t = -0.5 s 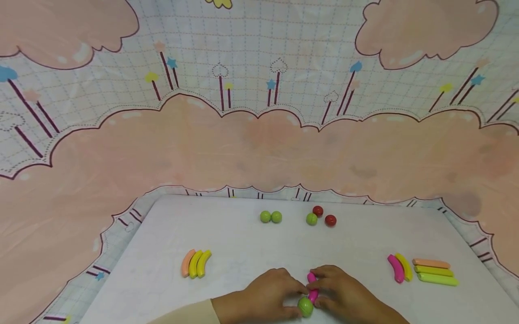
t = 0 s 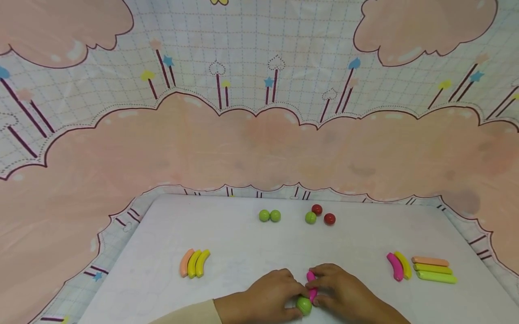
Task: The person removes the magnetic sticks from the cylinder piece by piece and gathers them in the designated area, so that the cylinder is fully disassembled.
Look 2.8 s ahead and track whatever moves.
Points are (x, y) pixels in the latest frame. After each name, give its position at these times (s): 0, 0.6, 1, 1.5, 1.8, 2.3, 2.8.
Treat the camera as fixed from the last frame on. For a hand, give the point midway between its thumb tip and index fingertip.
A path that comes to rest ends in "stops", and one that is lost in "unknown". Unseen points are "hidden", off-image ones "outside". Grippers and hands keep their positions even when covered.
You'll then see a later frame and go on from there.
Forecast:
green magnetic ball: (303, 306) (301, 305) (294, 298) (276, 259) (262, 237) (255, 219) (252, 214)
left hand: (300, 307) (297, 305) (289, 298) (271, 259) (258, 238) (250, 220) (246, 213)

